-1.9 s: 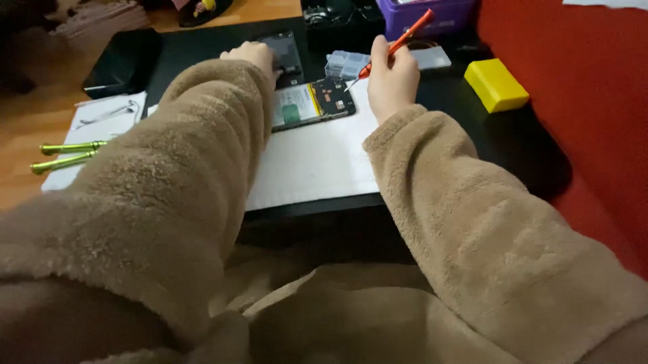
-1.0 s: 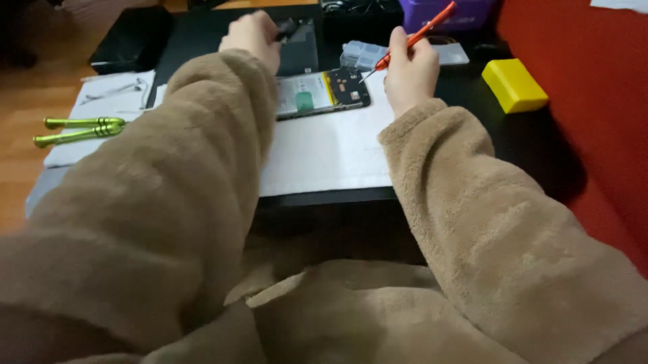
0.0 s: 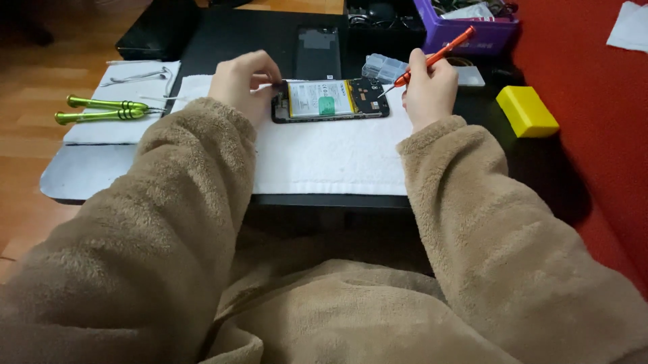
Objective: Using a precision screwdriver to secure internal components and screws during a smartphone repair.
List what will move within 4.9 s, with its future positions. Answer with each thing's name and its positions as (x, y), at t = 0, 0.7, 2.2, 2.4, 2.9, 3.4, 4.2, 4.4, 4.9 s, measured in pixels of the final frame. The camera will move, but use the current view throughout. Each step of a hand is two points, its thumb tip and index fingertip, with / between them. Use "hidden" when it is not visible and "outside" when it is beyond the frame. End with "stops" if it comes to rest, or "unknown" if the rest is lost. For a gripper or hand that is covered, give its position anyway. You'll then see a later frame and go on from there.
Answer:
red precision screwdriver: (430, 60) (429, 60) (427, 61) (427, 60) (444, 55) (390, 67) (376, 67) (373, 65) (365, 71)
small black phone component cover: (278, 88) (281, 96) (281, 101) (281, 101) (284, 101) (284, 101) hidden hidden hidden
left hand: (269, 89)/(277, 82) (300, 106)/(289, 87) (282, 106)/(286, 88) (284, 105)/(287, 87) (285, 107)/(288, 90) (284, 104)/(289, 90) (287, 99)/(292, 99) (282, 95)/(289, 98) (288, 94)/(289, 93)
right hand: (417, 51)/(410, 70) (415, 53)/(409, 72) (413, 56)/(410, 73) (413, 54)/(410, 73) (425, 43)/(410, 40) (380, 63)/(386, 59) (394, 71)/(372, 60) (389, 71)/(368, 60) (376, 77)/(360, 66)

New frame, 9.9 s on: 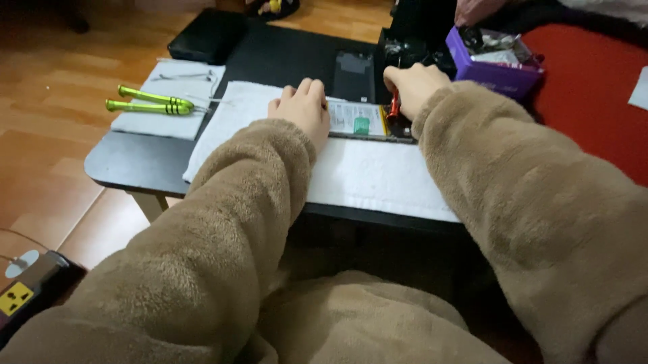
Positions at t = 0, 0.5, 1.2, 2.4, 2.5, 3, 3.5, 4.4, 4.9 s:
red precision screwdriver: (395, 99) (395, 100) (418, 91) (392, 94) (391, 94) (391, 92) (390, 105) stops
right hand: (409, 93)/(396, 94) (408, 104)/(390, 92) (418, 103)/(413, 82) (409, 94)/(393, 90) (411, 94)/(391, 89) (405, 96)/(389, 88) (404, 99)/(392, 103) (410, 95)/(392, 98) (400, 98)/(388, 99)

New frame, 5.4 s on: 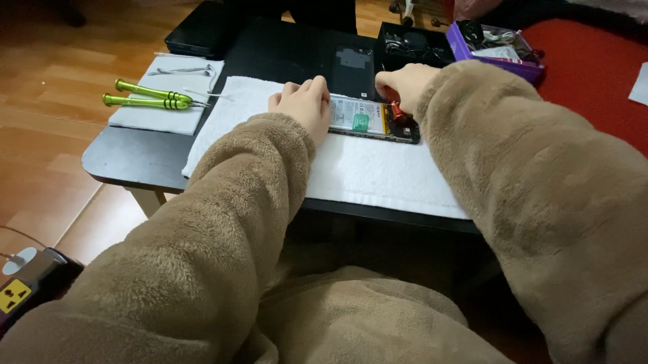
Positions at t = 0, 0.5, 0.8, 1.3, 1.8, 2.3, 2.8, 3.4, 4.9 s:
red precision screwdriver: (395, 107) (394, 104) (395, 101) (400, 99) (362, 87) (344, 97) (346, 97) (383, 61) (376, 59)
left hand: (320, 101)/(326, 106) (323, 102)/(328, 106) (324, 106)/(325, 107) (323, 106)/(325, 106) (329, 101)/(330, 108) (334, 117)/(331, 106) (328, 118)/(328, 107) (326, 101)/(324, 107) (321, 95)/(321, 99)
right hand: (410, 103)/(391, 103) (408, 102)/(390, 97) (407, 110)/(391, 97) (410, 102)/(390, 89) (365, 95)/(364, 71) (352, 104)/(353, 84) (348, 108)/(347, 81) (386, 36)/(341, 51) (365, 49)/(349, 68)

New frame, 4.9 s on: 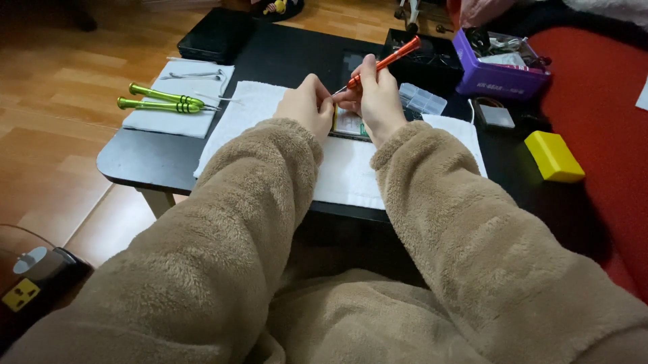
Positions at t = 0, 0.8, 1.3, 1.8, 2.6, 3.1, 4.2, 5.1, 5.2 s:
red precision screwdriver: (381, 65) (379, 63) (377, 64) (378, 67) (378, 65) (378, 65) (377, 65) (367, 53) (364, 51)
left hand: (327, 100)/(326, 104) (327, 102)/(326, 106) (328, 103)/(327, 103) (330, 107)/(327, 105) (324, 101)/(325, 102) (326, 103)/(330, 101) (327, 102)/(325, 100) (322, 116)/(326, 103) (324, 117)/(324, 102)
right hand: (370, 55)/(354, 74) (365, 55)/(354, 77) (354, 61)/(350, 74) (352, 69)/(350, 76) (356, 61)/(350, 74) (354, 63)/(348, 75) (354, 63)/(349, 73) (343, 59)/(345, 69) (341, 59)/(344, 67)

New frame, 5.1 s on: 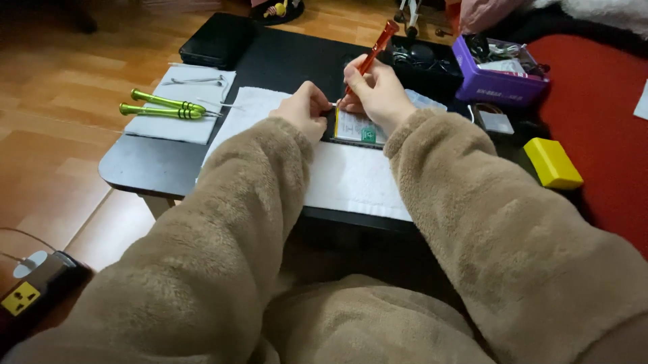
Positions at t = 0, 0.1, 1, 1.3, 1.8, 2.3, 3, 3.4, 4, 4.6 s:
red precision screwdriver: (369, 61) (365, 59) (343, 56) (338, 60) (331, 60) (335, 59) (338, 57) (334, 62) (334, 61) (332, 56)
left hand: (324, 123)/(327, 110) (325, 123)/(325, 108) (328, 120)/(313, 104) (327, 121)/(314, 105) (326, 121)/(315, 106) (325, 121)/(315, 109) (332, 102)/(327, 101) (332, 106)/(326, 108) (330, 105)/(324, 111) (325, 105)/(321, 111)
right hand: (345, 67)/(346, 76) (342, 66)/(346, 75) (324, 69)/(328, 77) (318, 75)/(323, 82) (314, 80)/(318, 86) (314, 81)/(319, 88) (302, 71)/(333, 95) (322, 82)/(317, 84) (315, 75)/(319, 78) (317, 67)/(336, 92)

